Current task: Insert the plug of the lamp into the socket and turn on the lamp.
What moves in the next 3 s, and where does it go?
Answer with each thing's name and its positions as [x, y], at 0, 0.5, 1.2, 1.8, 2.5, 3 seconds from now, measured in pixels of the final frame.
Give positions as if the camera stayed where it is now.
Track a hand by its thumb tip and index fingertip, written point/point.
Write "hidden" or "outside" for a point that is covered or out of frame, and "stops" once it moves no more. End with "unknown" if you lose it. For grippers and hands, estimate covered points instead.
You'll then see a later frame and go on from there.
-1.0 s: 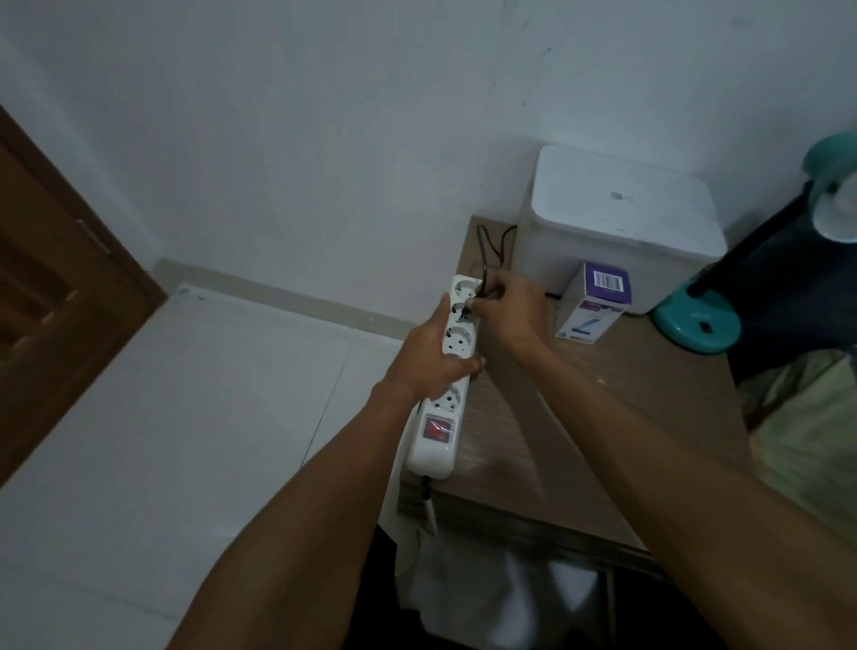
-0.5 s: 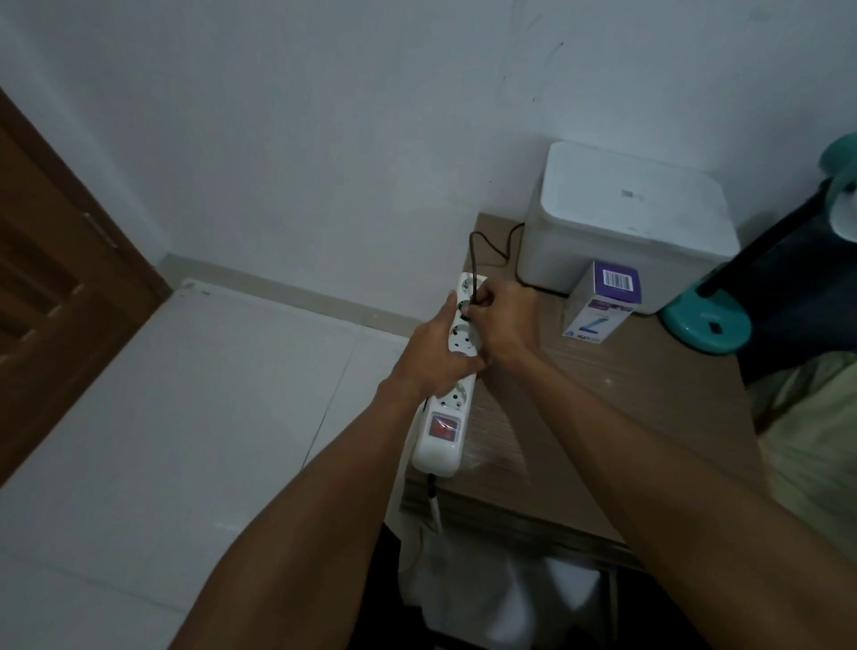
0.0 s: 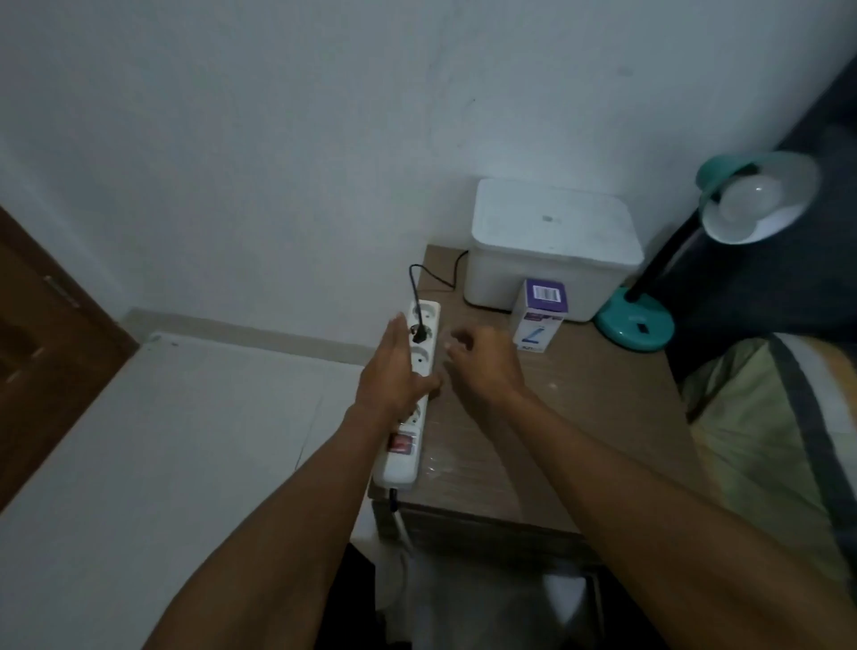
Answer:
left hand: [442, 382]/[402, 313] [607, 394]/[599, 366] [637, 350]/[625, 324] [637, 348]/[624, 325] [637, 348]/[629, 322] [641, 357]/[628, 323]
right hand: [449, 342]/[451, 334] [626, 381]/[634, 371] [649, 351]/[651, 330] [644, 355]/[650, 330] [641, 351]/[647, 333] [636, 353]/[646, 329]

